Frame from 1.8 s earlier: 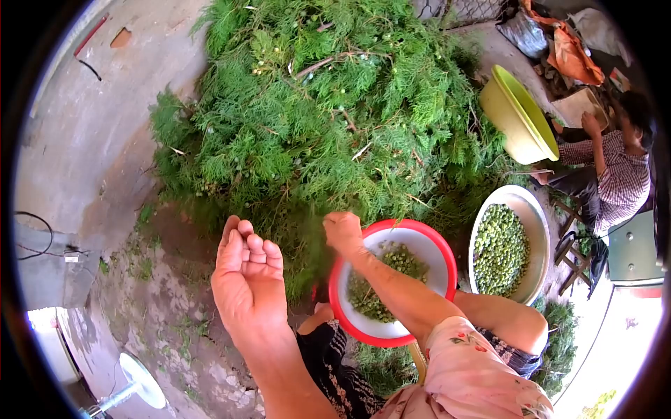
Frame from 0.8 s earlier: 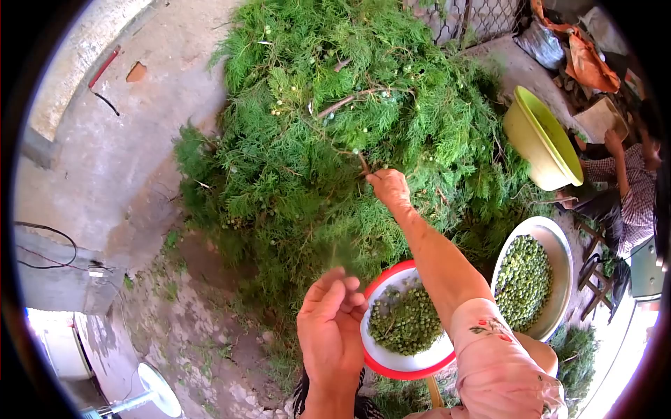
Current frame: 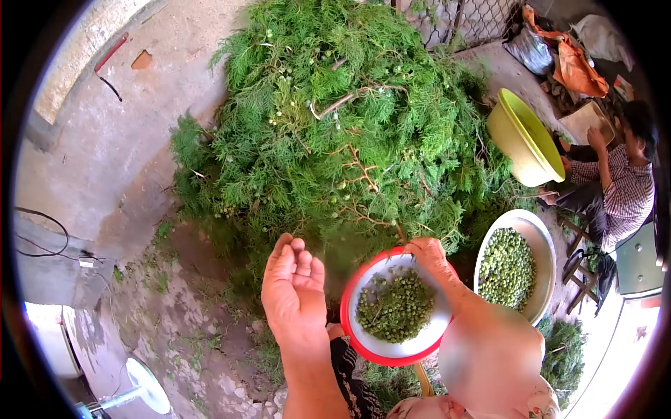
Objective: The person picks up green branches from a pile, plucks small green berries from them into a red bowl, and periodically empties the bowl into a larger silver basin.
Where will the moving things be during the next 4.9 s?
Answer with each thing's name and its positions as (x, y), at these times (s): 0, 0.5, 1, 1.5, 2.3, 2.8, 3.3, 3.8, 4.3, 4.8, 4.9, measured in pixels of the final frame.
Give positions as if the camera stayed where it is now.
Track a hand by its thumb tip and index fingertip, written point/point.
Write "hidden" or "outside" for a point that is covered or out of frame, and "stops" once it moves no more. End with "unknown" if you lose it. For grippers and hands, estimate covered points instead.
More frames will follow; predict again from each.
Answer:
small yellow-green cypress sprig: (289, 106) (289, 106) (289, 106) (289, 106) (290, 131) (340, 206) (449, 384) outside outside outside outside
left hand: (285, 245)/(284, 238) (261, 247)/(261, 240) (310, 259)/(312, 249) (329, 278)/(327, 262) (321, 264)/(324, 254) (326, 260)/(323, 252) (414, 355)/(410, 350) outside/(418, 415) (415, 410)/(411, 405) (404, 408)/(400, 405) (405, 406)/(401, 405)
right hand: (407, 248)/(410, 250) (394, 230)/(398, 219) (312, 180)/(311, 158) (285, 147)/(293, 129) (311, 179)/(312, 167) (360, 280)/(357, 258) (409, 404)/(409, 393) outside/(431, 399) (426, 398)/(425, 394) (446, 361)/(444, 354) (447, 354)/(450, 344)

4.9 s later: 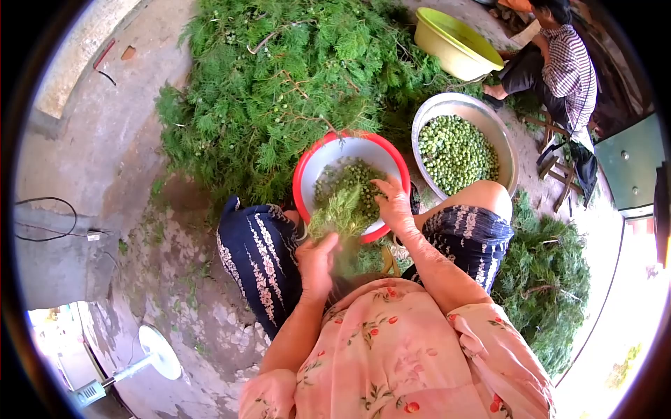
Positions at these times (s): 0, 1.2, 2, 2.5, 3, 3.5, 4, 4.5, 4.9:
small yellow-green cypress sprig: (338, 215) (346, 213) (341, 216) (359, 221) (358, 216) (355, 212) (346, 211) (347, 220) (347, 218)
left hand: (334, 233)/(332, 236) (344, 233)/(342, 232) (342, 231)/(341, 231) (343, 234)/(346, 230) (342, 232)/(341, 230) (342, 230)/(339, 226) (339, 230)/(337, 226) (342, 233)/(345, 231) (342, 232)/(342, 227)
right hand: (378, 192)/(378, 180) (356, 207)/(356, 211) (350, 217)/(351, 215) (364, 217)/(360, 211) (372, 205)/(364, 196) (358, 219)/(359, 218) (379, 187)/(380, 189) (347, 225)/(343, 220) (355, 209)/(355, 208)

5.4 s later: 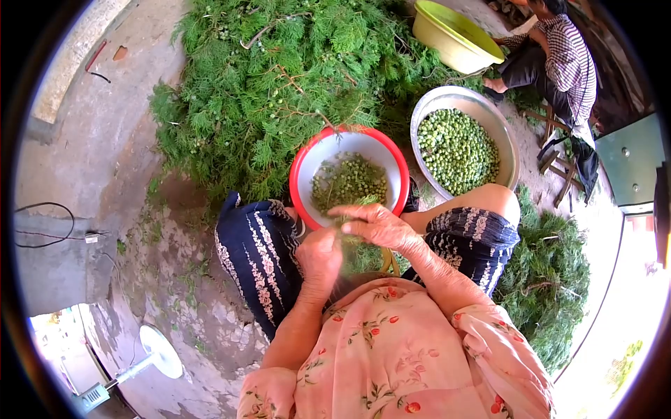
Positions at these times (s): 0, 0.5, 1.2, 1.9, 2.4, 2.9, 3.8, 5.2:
small yellow-green cypress sprig: (346, 224) (337, 207) (327, 199) (322, 198) (328, 198) (324, 198) (335, 203) (325, 199)
left hand: (335, 235)/(335, 234) (325, 225)/(323, 220) (330, 220)/(328, 217) (325, 222)/(322, 225) (325, 221)/(325, 227) (313, 220)/(321, 229) (323, 223)/(335, 227) (321, 216)/(323, 221)
right hand: (342, 228)/(332, 214) (385, 171)/(384, 174) (344, 211)/(348, 205) (366, 195)/(364, 189) (342, 227)/(347, 220) (359, 198)/(355, 193) (339, 208)/(336, 202) (351, 212)/(354, 206)

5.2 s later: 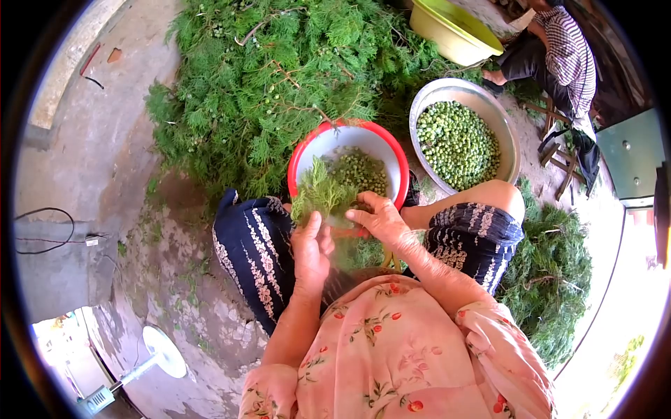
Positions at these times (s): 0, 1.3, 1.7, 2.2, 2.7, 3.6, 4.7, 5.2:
small yellow-green cypress sprig: (323, 195) (322, 198) (335, 195) (329, 196) (332, 198) (336, 187) (377, 162) hidden
left hand: (319, 213)/(321, 217) (318, 218)/(329, 234) (328, 217)/(335, 236) (324, 219)/(332, 237) (328, 218)/(336, 236) (333, 222)/(325, 207) (327, 225)/(319, 210) (230, 203)/(226, 191)
right hand: (350, 208)/(353, 201) (368, 182)/(368, 168) (344, 201)/(345, 205) (336, 203)/(338, 205) (345, 195)/(342, 199) (358, 205)/(359, 188) (382, 184)/(382, 175) (359, 240)/(356, 220)

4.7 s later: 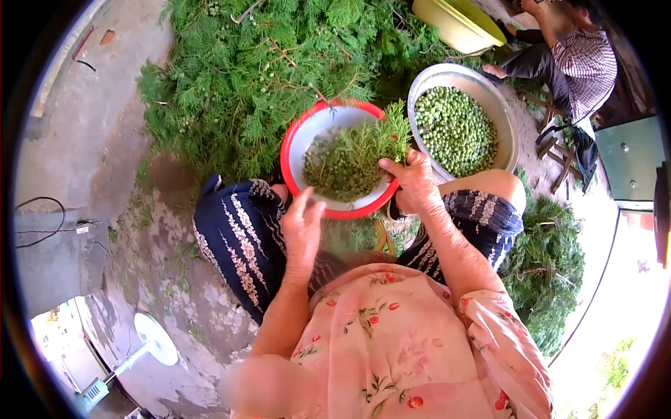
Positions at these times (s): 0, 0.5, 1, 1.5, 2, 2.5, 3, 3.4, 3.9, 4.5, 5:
forked cypress branch with brown stem: (285, 68) (285, 68) (285, 68) (285, 68) (276, 63) (267, 35) (286, 51) (288, 50) (283, 50) stops
left hand: (321, 205)/(313, 189) (219, 180)/(215, 168) (345, 108)/(346, 104) (357, 82)/(352, 81) (331, 77)/(330, 73) (272, 65)/(276, 64) (313, 73)/(316, 72) (319, 63)/(319, 62) (321, 69)/(323, 69) (342, 79)/(342, 81) (320, 62)/(314, 63)
right hand: (380, 164)/(381, 155) (353, 223)/(350, 202) (328, 153)/(328, 147) (322, 94)/(324, 89) (304, 89)/(312, 92) (315, 47)/(322, 58) (328, 61)/(337, 71) (334, 58)/(339, 68) (327, 56)/(334, 66) (329, 61)/(335, 59) (326, 78)/(330, 76)

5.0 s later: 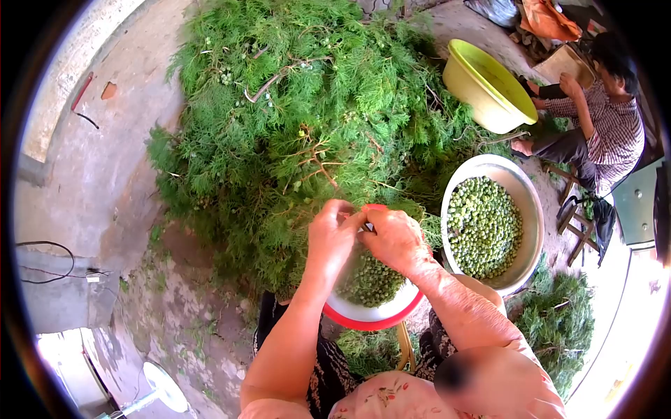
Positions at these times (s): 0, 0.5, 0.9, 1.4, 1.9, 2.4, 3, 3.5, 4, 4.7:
forked cypress branch with brown stem: (312, 180) (321, 179) (325, 188) (320, 187) (314, 189) (324, 179) (328, 172) (332, 165) (329, 167) (334, 171)
left hand: (360, 213)/(352, 208) (351, 203)/(350, 212) (389, 269)/(391, 264) (335, 250)/(327, 242) (334, 228)/(330, 222) (347, 219)/(339, 206) (355, 211)/(340, 195) (349, 224)/(351, 219) (334, 214)/(325, 208) (355, 219)/(350, 217)
right hand: (366, 233)/(370, 224) (372, 225)/(376, 219) (385, 215)/(383, 206) (386, 213)/(385, 205) (360, 244)/(348, 211) (358, 238)/(356, 208) (360, 221)/(359, 211) (387, 188)/(378, 192) (382, 188)/(376, 195) (372, 229)/(362, 218)

